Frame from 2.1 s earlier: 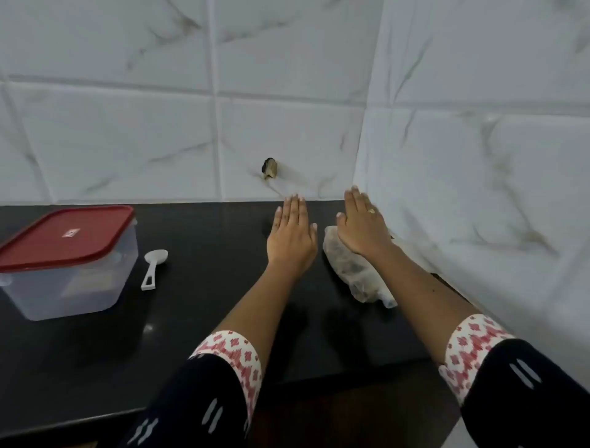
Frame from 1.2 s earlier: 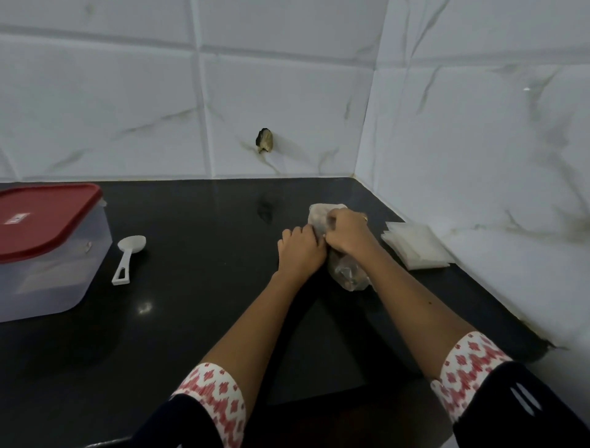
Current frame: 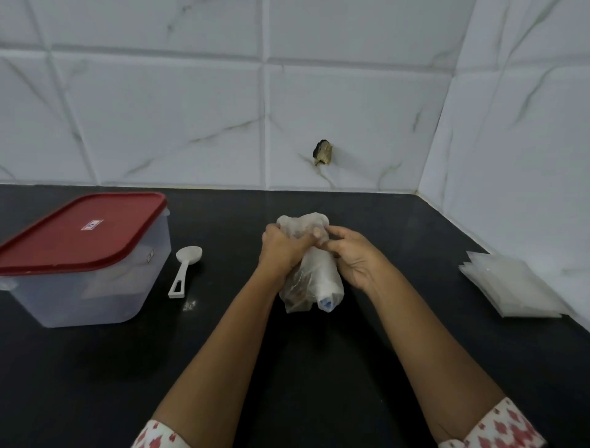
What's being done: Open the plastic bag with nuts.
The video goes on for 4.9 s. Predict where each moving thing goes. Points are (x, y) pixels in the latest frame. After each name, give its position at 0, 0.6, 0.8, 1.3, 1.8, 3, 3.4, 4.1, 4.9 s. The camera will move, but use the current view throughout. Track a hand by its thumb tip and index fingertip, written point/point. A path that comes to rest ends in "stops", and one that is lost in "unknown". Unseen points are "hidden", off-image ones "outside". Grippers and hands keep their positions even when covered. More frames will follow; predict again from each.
large zip bag of nuts with blue seal: (312, 264) (311, 260) (319, 265) (320, 273) (324, 271) (325, 277) (326, 277) (320, 263) (307, 247)
left hand: (329, 226)/(287, 226) (304, 232)/(270, 222) (309, 223)/(299, 203) (347, 234)/(332, 250) (330, 242)/(327, 235) (328, 224)/(335, 235) (325, 230)/(335, 242) (311, 230)/(301, 233) (287, 202)/(294, 223)
right hand: (312, 248)/(314, 232) (320, 240)/(315, 240) (323, 245)/(322, 234) (352, 235)/(337, 235) (347, 229)/(344, 232) (331, 236)/(327, 234) (333, 242)/(327, 233) (348, 236)/(346, 241) (326, 229)/(315, 233)

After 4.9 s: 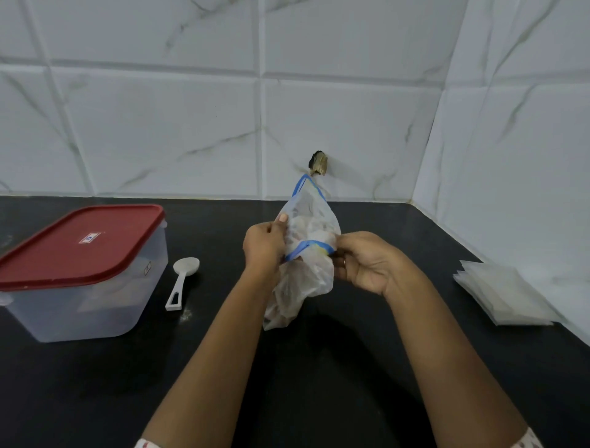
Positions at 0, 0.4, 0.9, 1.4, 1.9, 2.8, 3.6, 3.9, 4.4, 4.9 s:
large zip bag of nuts with blue seal: (303, 258) (309, 248) (307, 255) (313, 238) (309, 235) (312, 253) (303, 267) (308, 272) (312, 283) (320, 297)
left hand: (284, 213)/(290, 234) (273, 210)/(283, 204) (303, 214)/(293, 215) (301, 237)/(303, 242) (290, 234)/(303, 225) (280, 234)/(274, 250) (271, 245)/(288, 246) (293, 219)/(293, 240) (290, 232)/(297, 242) (310, 231)/(306, 238)
right hand: (322, 240)/(311, 244) (358, 228)/(350, 218) (329, 223)/(328, 239) (338, 238)/(327, 219) (343, 233)/(338, 230) (347, 234)/(340, 245) (321, 246)/(322, 233) (341, 253)/(328, 254) (317, 233)/(319, 225) (335, 242)/(325, 256)

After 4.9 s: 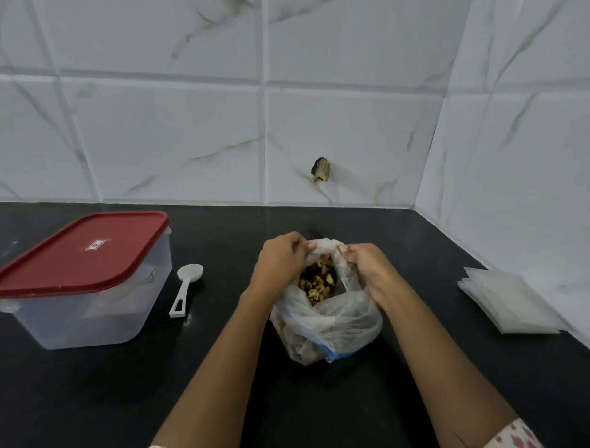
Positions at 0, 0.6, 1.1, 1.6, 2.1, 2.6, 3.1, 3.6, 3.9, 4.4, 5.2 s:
large zip bag of nuts with blue seal: (324, 304) (322, 288) (324, 275) (326, 269) (320, 261) (324, 275) (327, 278) (322, 283) (322, 287) stops
left hand: (314, 238)/(309, 245) (276, 238)/(300, 244) (304, 245)/(268, 254) (308, 272)/(305, 265) (298, 277)/(302, 265) (285, 258)/(306, 261) (288, 249)/(286, 257) (266, 242)/(273, 239) (293, 244)/(296, 242) (327, 271)/(304, 236) (338, 337)/(285, 254)
right hand: (338, 248)/(328, 262) (334, 266)/(339, 275) (344, 258)/(338, 259) (347, 265)/(349, 280) (363, 287)/(350, 266) (363, 270)/(352, 273) (348, 247)/(345, 247) (360, 250)/(345, 248) (333, 245)/(321, 247) (340, 264)/(336, 238) (343, 271)/(351, 257)

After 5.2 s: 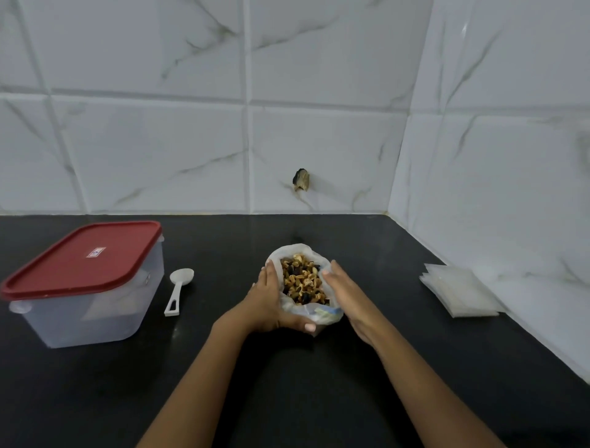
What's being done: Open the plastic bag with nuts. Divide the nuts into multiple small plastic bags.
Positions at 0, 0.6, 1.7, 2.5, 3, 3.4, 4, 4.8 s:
large zip bag of nuts with blue seal: (304, 284) (380, 280) stops
white plastic measuring spoon: (178, 288) (178, 288) (178, 288) (178, 288) (178, 288) (178, 288) (238, 267) (310, 242)
small clear zip pouch: hidden hidden (470, 284) (290, 258) (277, 284) (262, 283) (270, 284) (278, 281)
left hand: (316, 327)/(268, 257) (399, 323)/(346, 254) (460, 249)/(449, 267) (271, 240)/(287, 240) (260, 258)/(268, 272) (212, 263)/(207, 256) (194, 245)/(200, 258) (284, 255)/(287, 256)
right hand: (319, 270)/(327, 258) (404, 264)/(402, 257) (489, 284)/(478, 269) (307, 254)/(305, 235) (290, 283)/(285, 268) (277, 266)/(273, 250) (197, 272)/(188, 270) (301, 244)/(296, 246)

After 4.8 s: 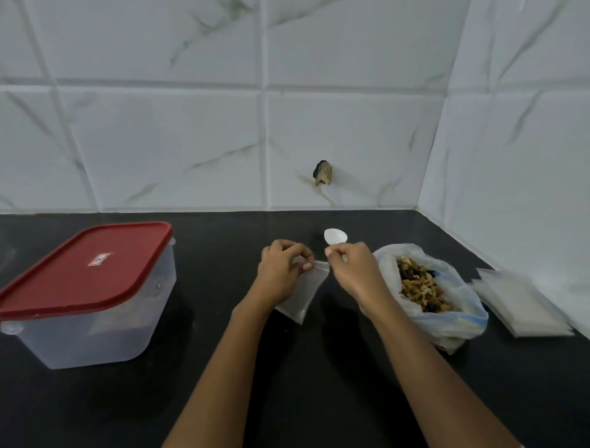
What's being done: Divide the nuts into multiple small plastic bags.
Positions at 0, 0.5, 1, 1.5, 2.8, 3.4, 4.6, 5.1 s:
white plastic measuring spoon: (337, 244) (351, 245) (350, 242) (344, 238) (446, 271) (422, 277) (422, 259) (409, 256)
small clear zip pouch: (303, 290) (323, 268) (330, 267) (322, 265) (384, 278) (381, 273) (399, 266) (395, 266)
left hand: (308, 259)/(312, 260) (346, 280)/(330, 254) (338, 278)/(338, 237) (337, 278)/(324, 233) (411, 288)/(386, 267) (404, 279)/(392, 273) (432, 280)/(393, 259) (419, 278)/(390, 251)
right hand: (329, 247)/(322, 249) (341, 258)/(341, 268) (341, 250)/(341, 257) (318, 258)/(319, 241) (460, 275)/(452, 263) (442, 264)/(426, 270) (436, 257)/(427, 257) (431, 255)/(415, 251)

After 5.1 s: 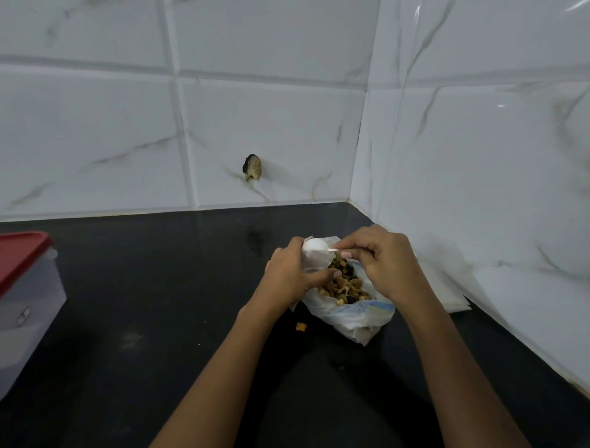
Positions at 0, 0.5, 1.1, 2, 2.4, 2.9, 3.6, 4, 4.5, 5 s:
white plastic measuring spoon: (330, 249) (363, 249) (343, 267) (353, 273) (350, 273) (361, 264) (330, 247) (329, 247) (359, 262) (351, 272)
small clear zip pouch: (314, 261) (312, 260) (302, 263) (295, 260) (301, 257) (307, 258) (311, 260) stops
left hand: (339, 272)/(314, 246) (338, 272)/(312, 248) (328, 257)/(303, 246) (319, 242)/(323, 255) (326, 240)/(328, 250) (335, 256)/(314, 241) (337, 269)/(318, 247) (337, 266)/(316, 240) (333, 264)/(307, 244) (333, 260)/(312, 249)
right hand: (349, 247)/(333, 245) (373, 242)/(364, 242) (353, 263)/(345, 264) (367, 266)/(362, 268) (362, 262)/(357, 266) (373, 264)/(366, 265) (345, 248)/(331, 240) (352, 247)/(337, 241) (373, 254)/(360, 255) (368, 270)/(361, 271)

